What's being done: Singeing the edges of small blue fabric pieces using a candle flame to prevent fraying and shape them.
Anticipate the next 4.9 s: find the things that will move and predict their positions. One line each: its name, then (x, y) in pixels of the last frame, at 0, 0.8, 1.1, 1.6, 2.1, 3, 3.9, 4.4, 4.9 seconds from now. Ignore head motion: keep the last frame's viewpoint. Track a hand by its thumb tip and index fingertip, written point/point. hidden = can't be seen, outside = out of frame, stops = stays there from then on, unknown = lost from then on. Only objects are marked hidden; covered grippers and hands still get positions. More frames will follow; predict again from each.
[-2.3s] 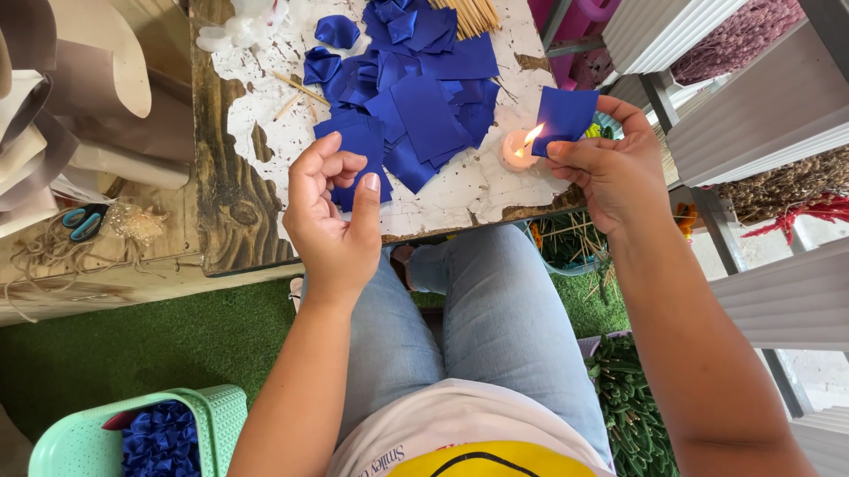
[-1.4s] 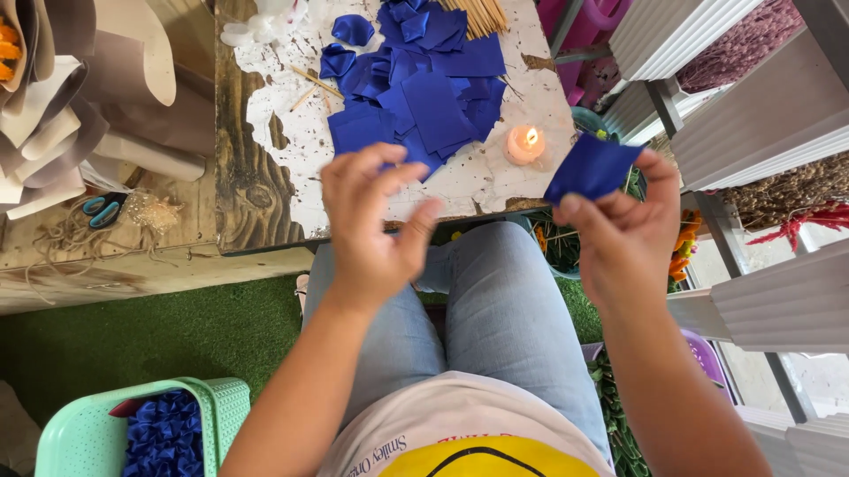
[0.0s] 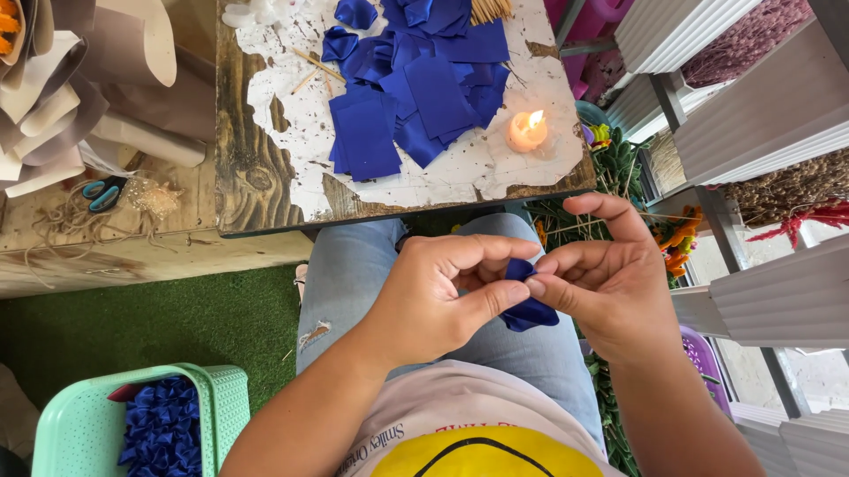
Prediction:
blue satin fabric piece: (527, 299) (531, 301) (537, 301) (535, 264) (531, 270) (531, 275) (567, 132) (556, 127) (554, 127)
left hand: (527, 289)/(537, 256) (512, 284)/(522, 282) (513, 281)/(532, 280) (516, 256)/(542, 228) (513, 254)/(534, 221) (509, 265)/(528, 223) (306, 131)/(287, 109) (318, 133)/(302, 108) (319, 134)/(301, 108)
right hand: (534, 282)/(568, 211) (542, 273)/(552, 205) (546, 278)/(550, 199) (538, 256)/(580, 175) (534, 266)/(558, 173) (533, 264)/(562, 178) (570, 112)/(615, 76) (559, 106)/(609, 71) (556, 106)/(608, 71)

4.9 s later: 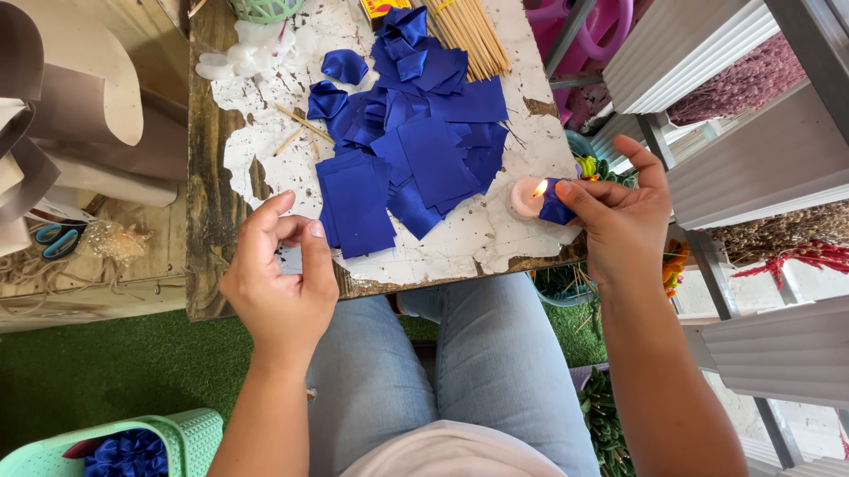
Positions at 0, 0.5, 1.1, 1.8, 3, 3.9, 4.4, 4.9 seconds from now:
blue satin fabric piece: (558, 201) (556, 209) (559, 327) (507, 376) (378, 72) stops
blue satin fabric piece: hidden hidden hidden hidden hidden (534, 362) (546, 338) (557, 376)
left hand: (308, 226)/(288, 199) (303, 222)/(287, 195) (382, 315)/(377, 284) (508, 420)/(503, 389) (427, 227)/(408, 237) (511, 404)/(514, 414) (506, 426)/(507, 390) (525, 400)/(517, 400)
right hand: (563, 184)/(614, 145) (560, 187)/(616, 146) (579, 327)/(670, 273) (522, 381)/(570, 329) (520, 375)/(524, 339) (534, 355)/(540, 370) (538, 367)/(532, 347) (538, 384)/(534, 367)

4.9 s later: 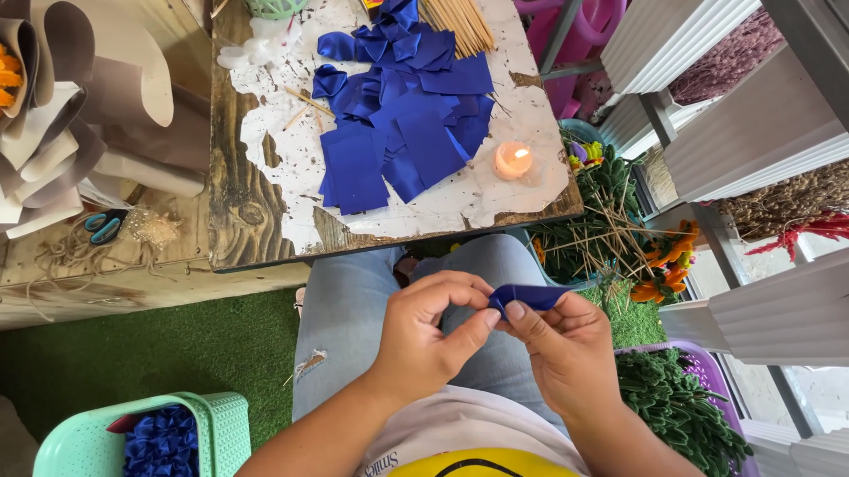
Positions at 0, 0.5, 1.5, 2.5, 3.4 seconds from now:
blue satin fabric piece: (528, 298) (531, 284) (564, 118) (563, 122) (545, 300)
left hand: (495, 312)/(489, 314) (498, 305)/(474, 286) (336, 194)/(320, 177) (333, 192)/(319, 176) (512, 351)/(514, 301)
right hand: (515, 312)/(512, 298) (510, 313)/(530, 274) (546, 148)/(596, 121) (545, 151)/(584, 121) (525, 328)/(581, 271)

